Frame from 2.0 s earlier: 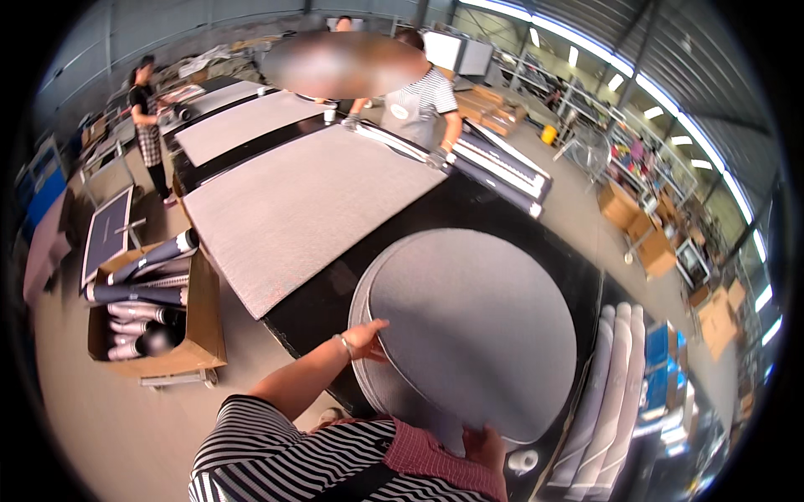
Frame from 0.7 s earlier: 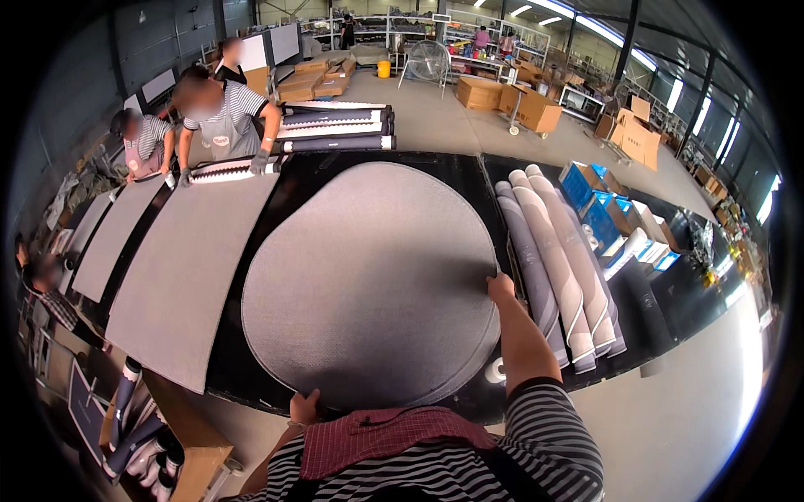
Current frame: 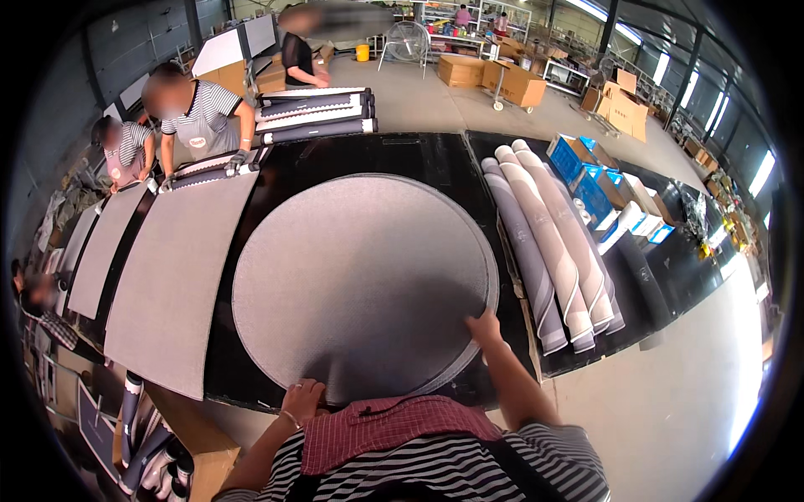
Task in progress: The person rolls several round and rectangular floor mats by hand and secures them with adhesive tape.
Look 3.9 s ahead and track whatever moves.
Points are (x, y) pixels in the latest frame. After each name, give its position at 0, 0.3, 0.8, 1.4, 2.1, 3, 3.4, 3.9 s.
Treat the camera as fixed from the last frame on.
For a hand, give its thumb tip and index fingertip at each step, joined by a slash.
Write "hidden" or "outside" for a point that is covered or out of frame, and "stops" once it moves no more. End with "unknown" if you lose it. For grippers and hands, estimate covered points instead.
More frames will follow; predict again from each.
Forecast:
left hand: (329, 405)/(322, 392) (322, 384)/(325, 380) (328, 336)/(327, 323) (339, 375)/(335, 372) (343, 367)/(337, 357) (344, 343)/(339, 334) (350, 337)/(342, 326) (348, 309)/(340, 302)
right hand: (469, 316)/(486, 308) (475, 323)/(488, 311) (358, 349)/(352, 324) (365, 376)/(361, 366) (359, 357)/(370, 351) (361, 338)/(368, 329) (365, 343)/(364, 327) (363, 309)/(363, 299)

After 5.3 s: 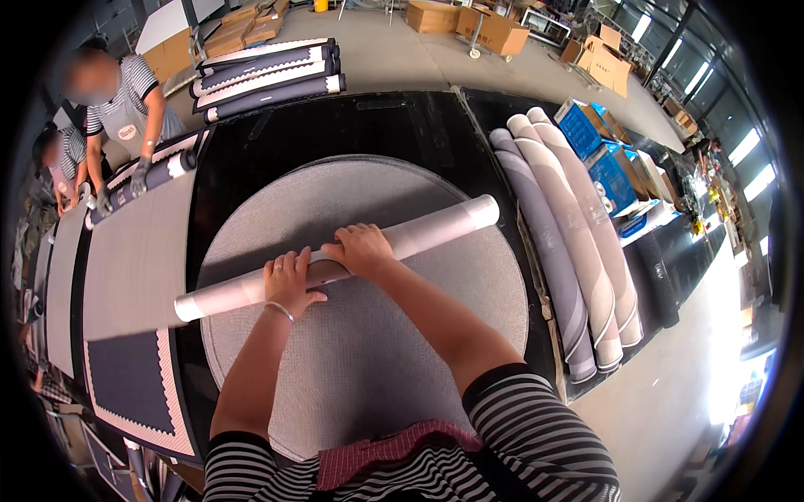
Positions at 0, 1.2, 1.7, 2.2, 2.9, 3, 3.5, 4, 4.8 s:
round grey mat with pale pink patterned face: (337, 260) (382, 348) (362, 328) (390, 389) (383, 395) (383, 395) (385, 383) (387, 393) (381, 390)
roll of clear tape: (527, 394) (527, 394) (527, 394) (527, 394) (394, 369) (385, 363) (389, 363) (400, 390) (370, 360)
left hand: (319, 287)/(307, 253) (354, 341)/(345, 331) (355, 354)/(343, 326) (370, 411)/(360, 390) (378, 413)/(364, 387) (384, 411)/(365, 386) (354, 362)/(351, 362) (366, 384)/(364, 382) (383, 408)/(362, 386)
right hand: (331, 253)/(341, 242) (382, 351)/(388, 330) (375, 298)/(386, 307) (529, 368)/(528, 353) (394, 360)/(389, 352) (384, 354)/(384, 347) (388, 356)/(387, 340) (392, 383)/(395, 364) (370, 353)/(367, 335)

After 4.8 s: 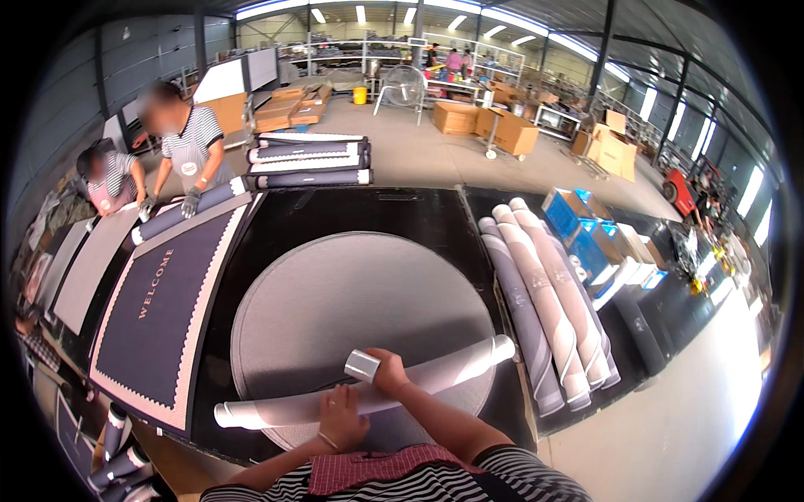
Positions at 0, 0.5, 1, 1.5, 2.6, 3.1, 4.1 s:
round grey mat with pale pink patterned face: (367, 397) (356, 366) (352, 341) (349, 322) (364, 342) (376, 388) (365, 384)
roll of clear tape: (362, 366) (354, 357) (341, 335) (341, 357) (371, 393) (377, 385) (379, 380)
left hand: (366, 412)/(352, 391) (355, 380)/(342, 352) (337, 349)/(328, 327) (330, 344)/(321, 321) (353, 364)/(341, 341) (369, 404)/(357, 384) (372, 419)/(352, 381)
right hand: (364, 365)/(363, 352) (355, 356)/(351, 342) (340, 336)/(337, 322) (340, 361)/(337, 343) (365, 398)/(364, 379) (372, 388)/(371, 370) (374, 382)/(373, 364)

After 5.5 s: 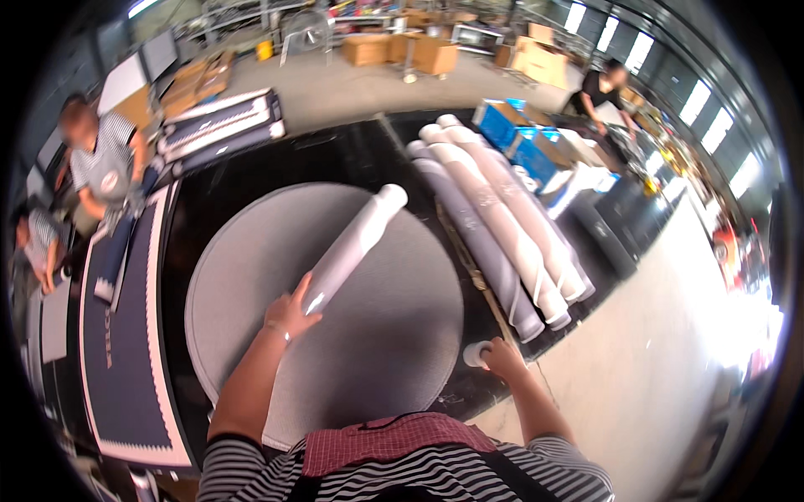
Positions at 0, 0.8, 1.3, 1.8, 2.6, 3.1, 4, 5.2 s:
round grey mat with pale pink patterned face: (329, 274) (500, 177) (554, 190) (547, 209) stops
round grey mat with cream-green face: (327, 314) (327, 314) (327, 314) (327, 314) (314, 321) (295, 324) (314, 296) (310, 310)
left hand: (318, 318)/(309, 271) (480, 279)/(436, 206) (285, 392)/(265, 372) (279, 440)/(267, 435) (274, 426)/(275, 429) (266, 424)/(270, 425) (189, 352)/(199, 349) (268, 422)/(271, 420)
right hand: (481, 354)/(486, 352) (512, 361)/(536, 317) (568, 258)/(581, 235) (569, 255)/(579, 237) (423, 331)/(424, 311) (373, 365)/(362, 344) (430, 246)/(423, 244) (435, 259)/(437, 253)

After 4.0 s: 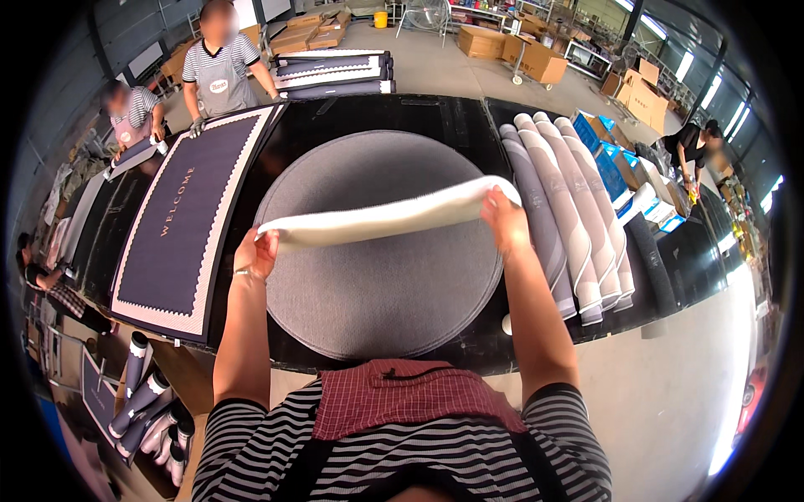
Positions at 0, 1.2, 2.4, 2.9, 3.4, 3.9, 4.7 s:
round grey mat with cream-green face: (383, 220) (375, 235) (362, 234) (378, 242) (379, 244) (370, 234) (375, 237)
left hand: (256, 226)/(266, 226) (299, 313)/(302, 315) (326, 338)/(329, 356) (330, 336)/(341, 350) (366, 359)/(359, 349) (366, 300)/(364, 298) (377, 327)/(371, 319)
right hand: (497, 190)/(492, 193) (498, 220)/(502, 217) (427, 266)/(422, 235) (488, 264)/(496, 257) (461, 314)/(454, 319) (425, 319)/(422, 318) (401, 325)/(392, 312)

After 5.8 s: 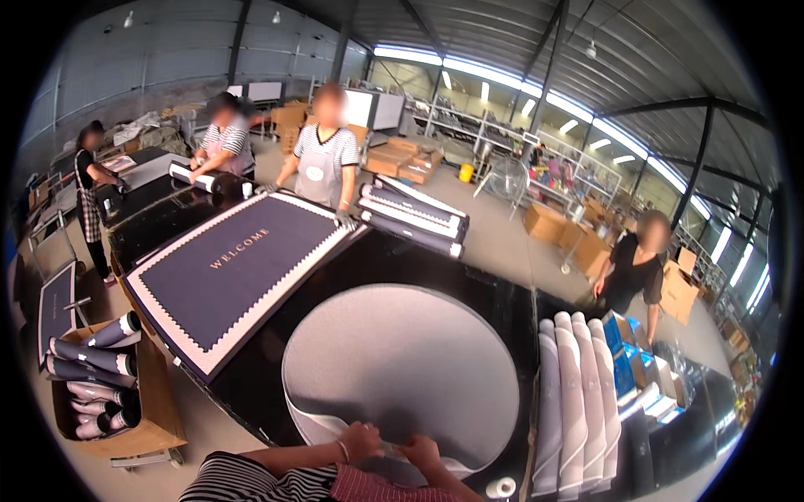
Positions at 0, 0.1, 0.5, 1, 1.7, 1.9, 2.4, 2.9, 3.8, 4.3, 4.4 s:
round grey mat with cream-green face: (400, 379) (398, 380) (395, 374) (399, 373) (403, 374) (401, 373) (398, 372) (396, 375) (395, 371) (407, 368) (414, 366)
left hand: (377, 453)/(373, 443) (375, 459)/(370, 447) (376, 452)/(371, 444) (383, 445)/(372, 437) (379, 433)/(376, 418) (375, 436)/(374, 421) (379, 433)/(375, 419) (388, 416)/(379, 411) (398, 403)/(396, 390) (404, 387)/(391, 384) (413, 377)/(407, 371)
right hand: (394, 448)/(407, 447) (392, 449)/(406, 447) (399, 449)/(402, 446) (400, 448)/(407, 443) (404, 435)/(403, 428) (404, 435)/(403, 428) (402, 440)/(407, 427) (404, 427)/(412, 416) (410, 408)/(413, 396) (416, 388)/(420, 378) (418, 381)/(419, 376)

